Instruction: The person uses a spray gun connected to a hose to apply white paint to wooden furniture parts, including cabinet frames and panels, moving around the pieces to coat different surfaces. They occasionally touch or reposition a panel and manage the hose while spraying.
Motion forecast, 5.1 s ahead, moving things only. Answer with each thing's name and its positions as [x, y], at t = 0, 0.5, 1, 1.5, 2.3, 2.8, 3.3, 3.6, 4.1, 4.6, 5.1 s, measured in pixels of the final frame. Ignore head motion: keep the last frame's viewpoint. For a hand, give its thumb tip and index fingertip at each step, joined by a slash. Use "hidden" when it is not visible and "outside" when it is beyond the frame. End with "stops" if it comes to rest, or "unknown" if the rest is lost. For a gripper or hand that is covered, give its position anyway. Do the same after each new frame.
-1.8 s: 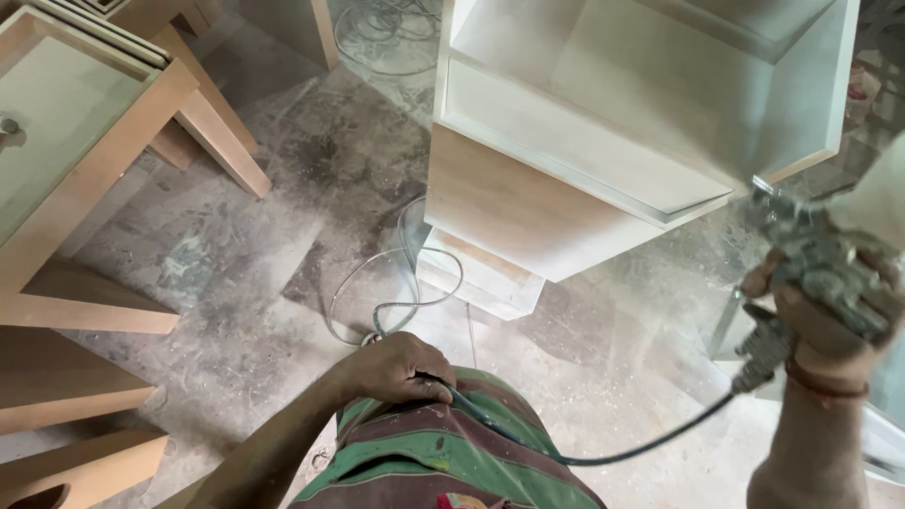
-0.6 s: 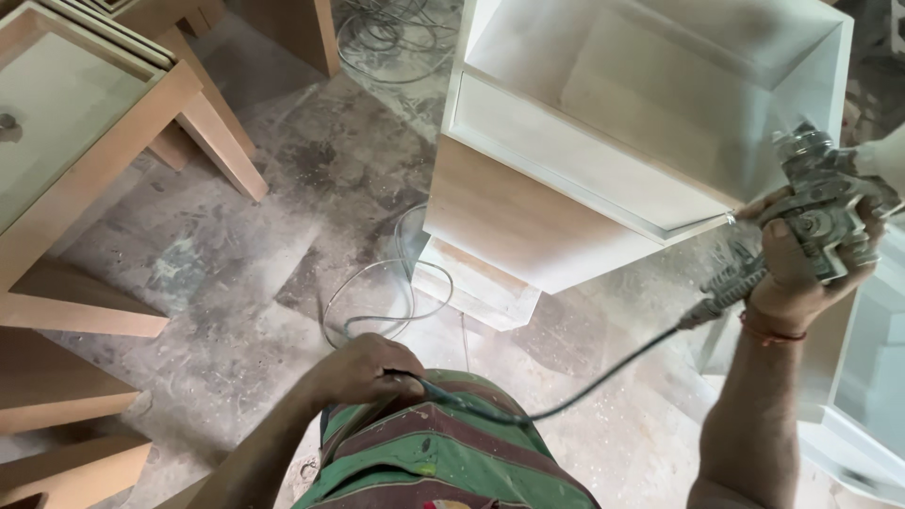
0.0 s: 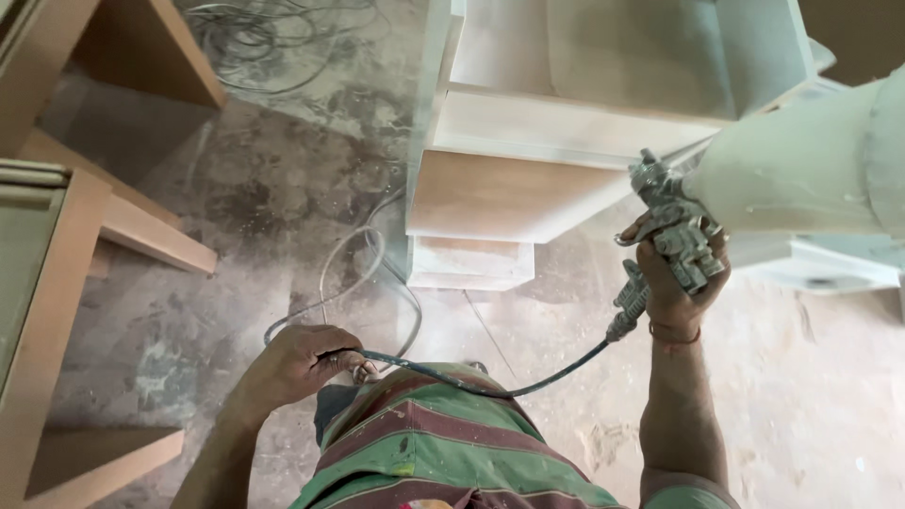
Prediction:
spray gun with white paint cup: [682, 233] [754, 246] [675, 214] [723, 206] [735, 209] [561, 71] [458, 18] [441, 64] [486, 16] [439, 114] outside
dark air hose: [488, 393] [463, 382] [458, 371] [468, 354] [482, 316] [330, 254] [262, 214] [236, 233] [271, 196] [248, 253] [279, 228]
left hand: [358, 360]/[361, 350] [350, 341]/[353, 331] [346, 322]/[347, 312] [359, 317]/[359, 307] [367, 265]/[366, 259] [267, 172]/[278, 170] [223, 139]/[237, 141] [224, 136]/[241, 139] [225, 132]/[238, 136] [247, 145]/[264, 152] [244, 148]/[261, 153]
right hand: [641, 244]/[671, 212] [730, 254]/[765, 239] [634, 230]/[672, 200] [678, 210]/[713, 201] [691, 206]/[751, 188] [528, 94]/[592, 30] [437, 37]/outside [417, 82]/[467, 33] [467, 30]/outside [428, 124]/[487, 57] [470, 12]/outside

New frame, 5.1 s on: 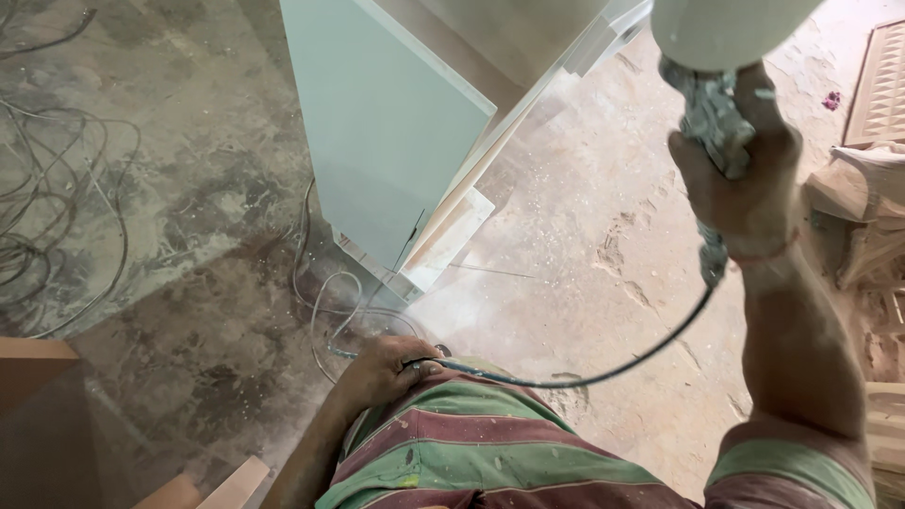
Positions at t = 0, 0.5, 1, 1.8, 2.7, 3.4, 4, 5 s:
spray gun with white paint cup: [715, 113] [764, 181] [856, 188] outside outside [842, 9] [888, 80] [807, 280]
dark air hose: [559, 385] [590, 408] [618, 415] [762, 263] [770, 304] [800, 339] [794, 378] [761, 428]
left hand: [438, 369]/[441, 357] [463, 367]/[461, 358] [454, 360]/[446, 352] [662, 353]/[643, 348] [679, 387]/[657, 378] [692, 420]/[671, 411] [690, 443]/[670, 430] [725, 340]/[701, 305]
right hand: [685, 137]/[724, 56] [726, 190]/[752, 147] [817, 232]/[825, 214] outside outside [808, 45]/outside [865, 110]/[878, 48] [807, 308]/[789, 280]

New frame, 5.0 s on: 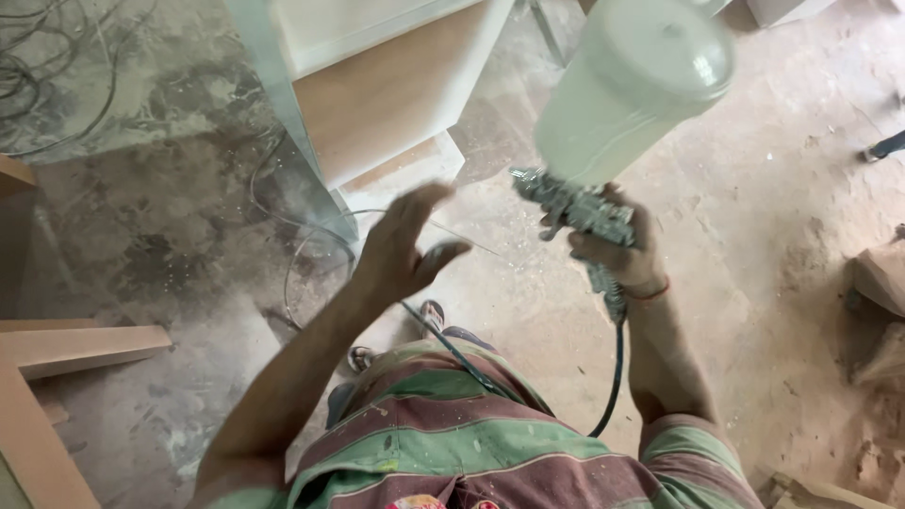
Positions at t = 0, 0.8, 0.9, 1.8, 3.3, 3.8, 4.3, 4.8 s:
spray gun with white paint cup: [583, 205] [655, 258] [669, 260] [709, 259] outside outside outside outside
dark air hose: [467, 365] [587, 368] [598, 370] [627, 369] [676, 358] [604, 322] [579, 323] [585, 356]
left hand: [463, 251]/[441, 196] [718, 216]/[721, 107] [723, 222]/[719, 108] [701, 239]/[689, 147] [463, 362]/[459, 360] [403, 387]/[398, 377] [387, 381]/[382, 374] [397, 386]/[390, 379]
right hand: [574, 242]/[564, 201] [651, 286]/[649, 236] [664, 287]/[662, 241] [701, 286]/[699, 247] [836, 25]/[815, 10] outside outside outside

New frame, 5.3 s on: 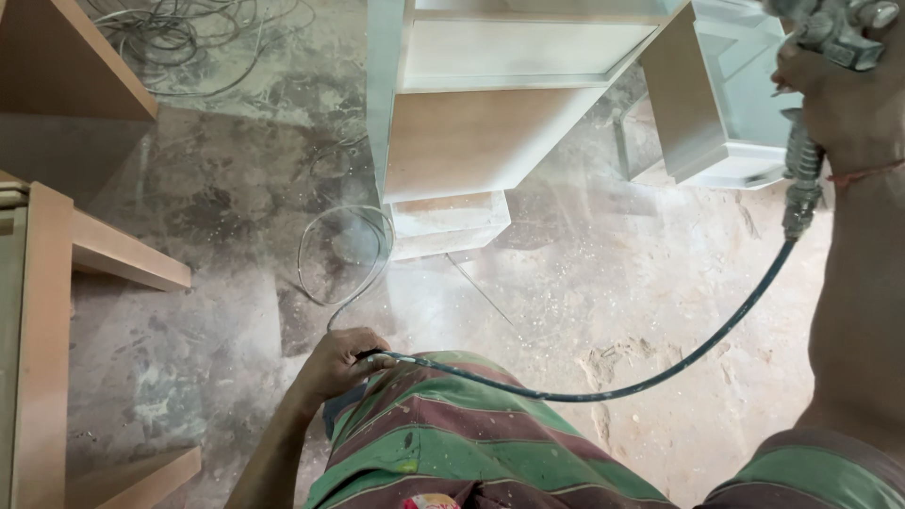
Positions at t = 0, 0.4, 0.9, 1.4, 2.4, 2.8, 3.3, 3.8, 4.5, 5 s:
spray gun with white paint cup: [834, 31] [770, 47] [873, 62] [809, 71] [820, 102] [888, 229] [803, 165] [842, 233] [701, 310] [789, 304]
dark air hose: [587, 397] [572, 436] [610, 428] [587, 452] [604, 428] [640, 416] [581, 440] [577, 415] [453, 391] [493, 401]
left hand: [390, 362]/[389, 355] [382, 374]/[377, 367] [401, 373]/[396, 364] [396, 376]/[391, 367] [399, 343]/[397, 345] [423, 338]/[423, 335] [395, 333]/[399, 330] [409, 321]/[409, 318] [385, 383]/[362, 381] [429, 397]/[408, 397]
right hand: [787, 67]/[819, 31] [735, 71]/[773, 45] [812, 98]/[822, 87] [764, 109]/[755, 91] [785, 143]/[782, 122] [837, 180]/[844, 172] [755, 201]/[762, 167] [797, 263]/[803, 256] [692, 327]/[703, 314] [746, 309]/[790, 301]

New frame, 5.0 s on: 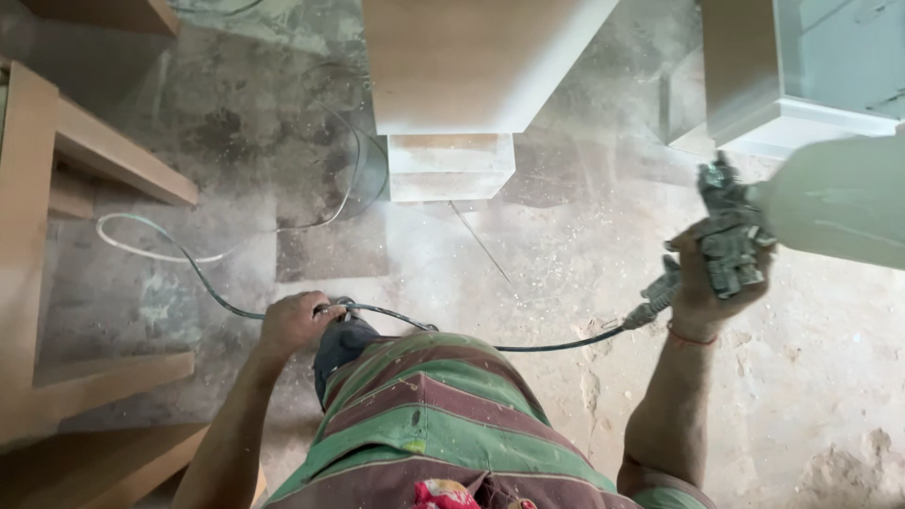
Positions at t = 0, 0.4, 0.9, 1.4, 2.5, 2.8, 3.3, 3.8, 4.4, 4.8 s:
spray gun with white paint cup: [735, 233] [756, 246] [532, 236] [672, 234] [565, 241] [641, 273] [528, 256] [665, 266] [714, 277] [778, 294]
dark air hose: [417, 325] [466, 331] [344, 305] [413, 304] [325, 286] [342, 287] [346, 288] [373, 291] [406, 292] [477, 300]
left hand: [344, 309]/[326, 308] [348, 301]/[328, 300] [292, 297]/[269, 299] [306, 274]/[285, 275] [280, 278]/[259, 281] [293, 280]/[272, 281] [312, 282]/[293, 282] [340, 285]/[320, 284] [366, 282]/[344, 282] [380, 277]/[361, 278]
right hand: [686, 239]/[736, 228] [736, 246]/[784, 231] [510, 264]/[524, 236] [662, 240]/[690, 224] [536, 250]/[574, 240] [606, 272]/[662, 267] [506, 275]/[520, 258] [669, 277]/[678, 258] [680, 282]/[714, 274] [771, 326]/[778, 283]

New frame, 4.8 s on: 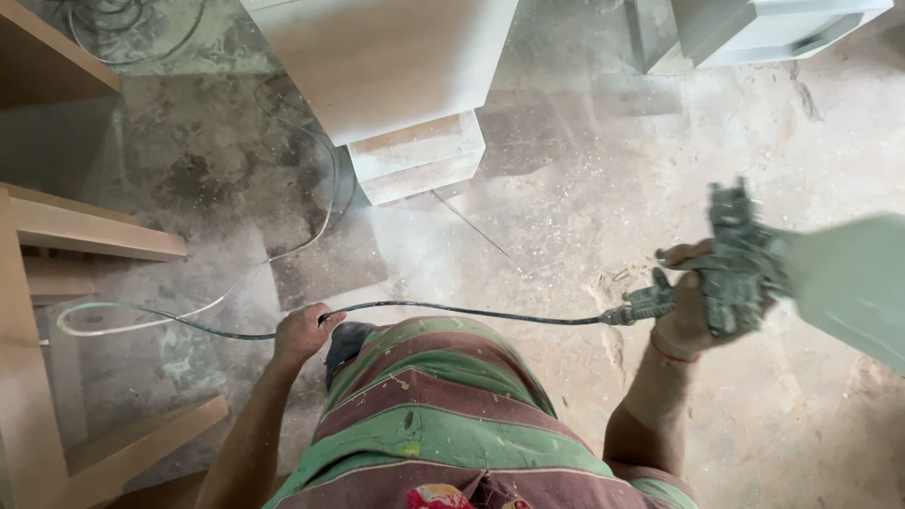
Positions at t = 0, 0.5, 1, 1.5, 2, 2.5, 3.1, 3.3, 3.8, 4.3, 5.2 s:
spray gun with white paint cup: [738, 266] [743, 237] [666, 258] [519, 263] [433, 284] [443, 287] [529, 283] [555, 303] [514, 313] [510, 307] [498, 301]
dark air hose: [452, 310] [460, 308] [388, 309] [297, 327] [252, 328] [237, 328] [235, 270] [268, 242] [273, 169] [277, 163] [275, 157]
left hand: [348, 312]/[331, 316] [355, 307]/[340, 312] [329, 318]/[315, 324] [277, 332]/[269, 334] [228, 330]/[232, 323] [207, 320]/[212, 316] [270, 168]/[273, 172] [273, 94]/[271, 91] [280, 56]/[265, 42] [288, 55]/[276, 38] [277, 49]/[265, 35]
right hand: [736, 303]/[737, 253] [764, 284]/[757, 227] [635, 260]/[688, 242] [488, 272]/[532, 239] [405, 294]/[457, 264] [418, 301]/[469, 279] [518, 312]/[553, 268] [541, 334]/[579, 296] [480, 311]/[534, 311] [479, 301]/[531, 305] [470, 295]/[522, 301]

